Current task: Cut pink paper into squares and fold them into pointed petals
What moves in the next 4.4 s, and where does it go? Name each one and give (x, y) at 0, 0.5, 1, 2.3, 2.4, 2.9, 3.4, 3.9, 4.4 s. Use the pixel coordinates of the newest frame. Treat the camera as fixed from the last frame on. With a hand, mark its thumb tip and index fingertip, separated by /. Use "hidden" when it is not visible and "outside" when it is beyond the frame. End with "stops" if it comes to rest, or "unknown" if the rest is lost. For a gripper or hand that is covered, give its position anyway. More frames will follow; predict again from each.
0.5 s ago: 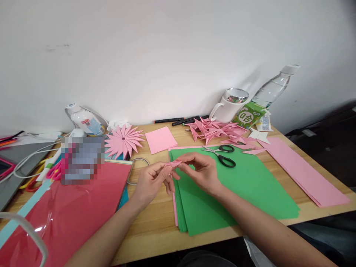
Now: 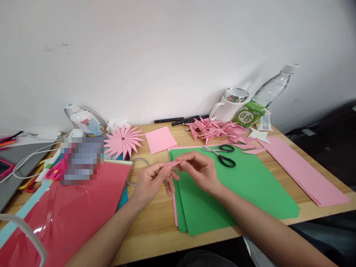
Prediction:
folded pink paper petal: (173, 164) (172, 167) (172, 167) (171, 164) (172, 164) (177, 147) (181, 148) (175, 149) hidden
pink paper square: (161, 139) (161, 139) (161, 139) (161, 139) (161, 139) (161, 139) (161, 139) (158, 142) (172, 151)
left hand: (173, 167)/(178, 171) (173, 169)/(175, 176) (173, 170)/(176, 178) (175, 168)/(174, 175) (173, 168)/(173, 172) (158, 159)/(155, 149) (149, 163)/(157, 156) (148, 158)/(153, 151) (156, 157)/(155, 151)
right hand: (181, 164)/(178, 163) (176, 169)/(176, 162) (176, 168)/(173, 157) (175, 163)/(176, 163) (177, 161)/(177, 161) (184, 148)/(186, 155) (187, 144)/(185, 145) (175, 158)/(177, 152) (178, 159)/(178, 148)

